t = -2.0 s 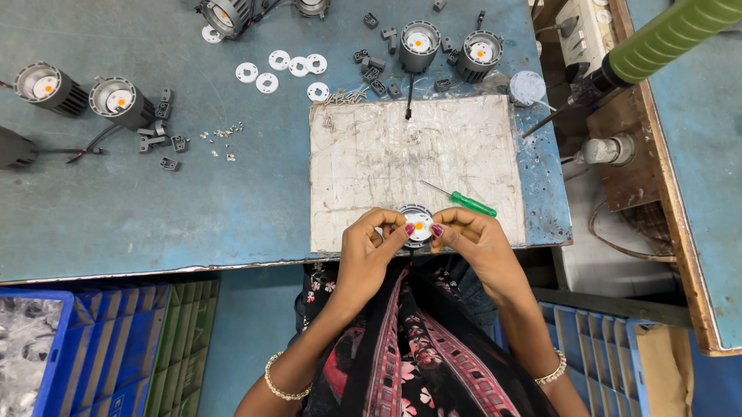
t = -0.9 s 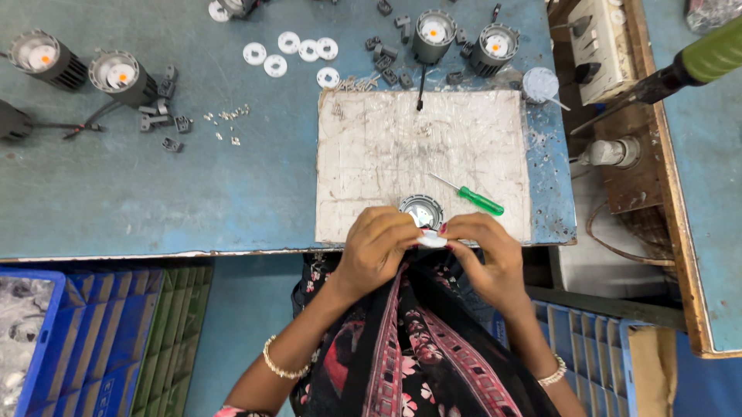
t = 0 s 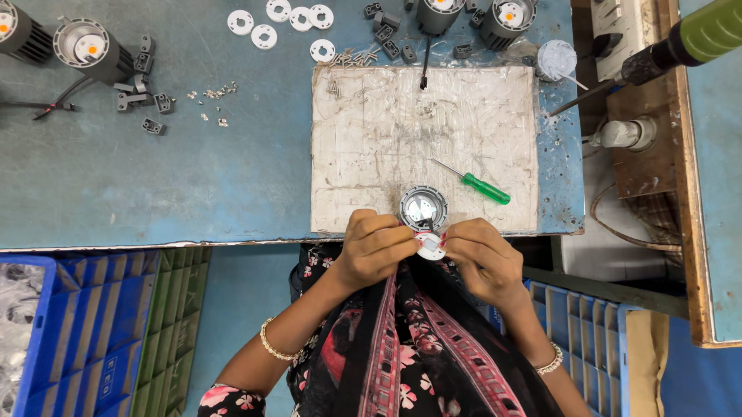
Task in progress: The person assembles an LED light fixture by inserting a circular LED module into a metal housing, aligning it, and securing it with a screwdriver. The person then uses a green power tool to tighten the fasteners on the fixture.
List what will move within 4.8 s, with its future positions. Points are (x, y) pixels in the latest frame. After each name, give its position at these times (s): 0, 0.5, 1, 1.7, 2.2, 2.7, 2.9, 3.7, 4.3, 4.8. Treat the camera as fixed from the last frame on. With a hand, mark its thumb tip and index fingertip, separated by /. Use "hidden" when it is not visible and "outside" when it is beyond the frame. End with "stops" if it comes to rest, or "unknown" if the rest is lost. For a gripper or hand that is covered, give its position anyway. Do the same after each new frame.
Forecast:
white round LED module: (430, 246) (434, 242) (438, 246) (436, 246) (432, 249) (435, 248) (436, 248) (437, 254) (434, 229) (429, 195)
left hand: (404, 245)/(417, 243) (408, 245)/(423, 238) (411, 249)/(423, 245) (420, 249)/(421, 242) (409, 246)/(421, 240) (407, 250)/(420, 243) (408, 250)/(422, 241) (407, 257)/(423, 249) (419, 230)/(417, 221) (415, 200)/(411, 197)
right hand: (446, 247)/(447, 242) (449, 244)/(452, 239) (452, 248)/(457, 241) (451, 248)/(454, 243) (446, 249)/(449, 244) (449, 249)/(455, 245) (452, 250)/(456, 247) (451, 252)/(453, 245) (454, 233)/(450, 226) (449, 198)/(439, 193)

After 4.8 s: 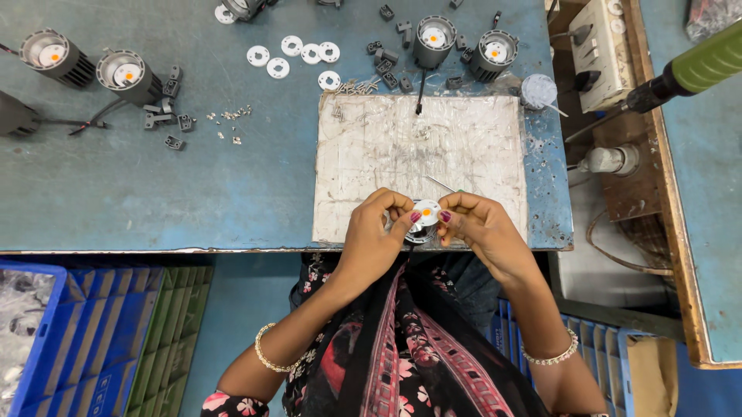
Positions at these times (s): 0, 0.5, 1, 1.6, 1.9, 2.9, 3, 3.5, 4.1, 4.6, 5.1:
white round LED module: (427, 212) (429, 210) (425, 213) (427, 213) (425, 215) (430, 214) (432, 216) (419, 225) stops
grey cylindrical metal light housing: (419, 227) (419, 227) (419, 227) (419, 227) (419, 227) (427, 218) (428, 215) (417, 226) stops
left hand: (413, 216)/(410, 213) (414, 215)/(410, 212) (412, 218)/(409, 214) (414, 220)/(409, 213) (415, 223)/(409, 216) (440, 241)/(407, 197) (439, 238)/(403, 195) (432, 250)/(397, 206) (411, 237)/(377, 201) (413, 237)/(398, 215) (415, 238)/(386, 199)
right hand: (445, 215)/(436, 211) (443, 213)/(435, 208) (439, 217)/(432, 215) (437, 217)/(435, 214) (437, 218)/(428, 216) (444, 218)/(440, 214) (446, 218)/(442, 215) (434, 228)/(429, 222) (431, 226)/(425, 222) stops

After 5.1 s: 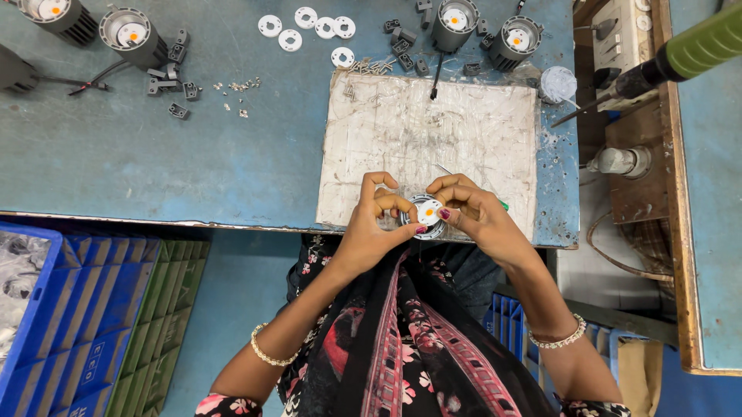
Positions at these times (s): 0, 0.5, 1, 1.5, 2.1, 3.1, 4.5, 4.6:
left hand: (422, 229)/(396, 188) (414, 226)/(389, 189) (410, 219)/(381, 182) (413, 219)/(381, 184) (410, 215)/(379, 186) (411, 218)/(381, 202) stops

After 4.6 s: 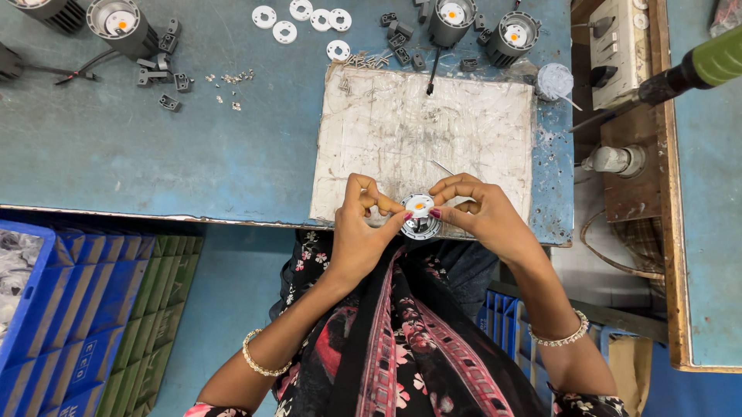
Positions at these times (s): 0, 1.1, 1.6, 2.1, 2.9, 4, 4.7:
white round LED module: (419, 207) (419, 208) (423, 211) (419, 215) (421, 222) stops
left hand: (406, 212)/(374, 196) (407, 214)/(377, 195) (410, 215)/(386, 196) (403, 223)/(404, 209) (408, 226)/(408, 216) stops
right hand: (437, 214)/(434, 208) (437, 223)/(435, 216) (433, 223)/(440, 213) (430, 225)/(434, 218) (433, 233)/(437, 227) stops

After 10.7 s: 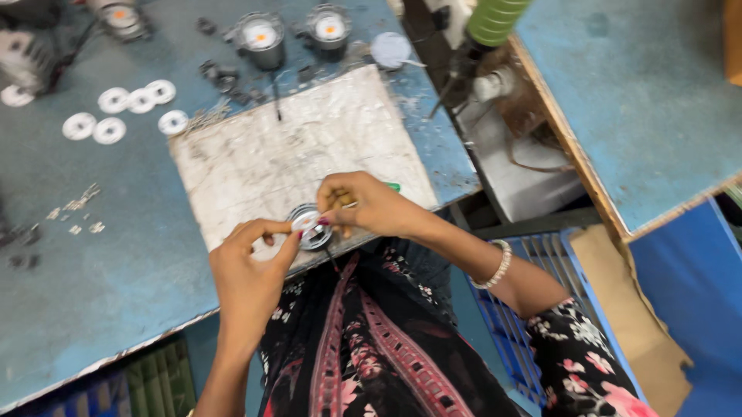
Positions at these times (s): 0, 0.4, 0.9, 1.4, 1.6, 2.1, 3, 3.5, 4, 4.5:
white round LED module: (306, 221) (305, 224) (304, 232) (305, 229) (304, 227) (301, 224) (303, 229) (300, 230) (301, 233) (301, 237)
left hand: (296, 236)/(288, 227) (292, 233)/(289, 223) (289, 242)/(285, 234) (289, 241)/(285, 234) (289, 241)/(285, 234) (286, 238)/(284, 227) (291, 242)/(291, 232) (286, 242)/(283, 233) (289, 242)/(282, 239) (289, 246)/(281, 244)
right hand: (325, 221)/(325, 215) (324, 227)/(323, 219) (325, 235)/(324, 226) (327, 234)/(328, 230) (329, 233)/(324, 221) (321, 228)/(320, 216) (324, 227)/(319, 224) (321, 227)/(316, 224) (322, 233)/(320, 227) (323, 234)/(319, 230)

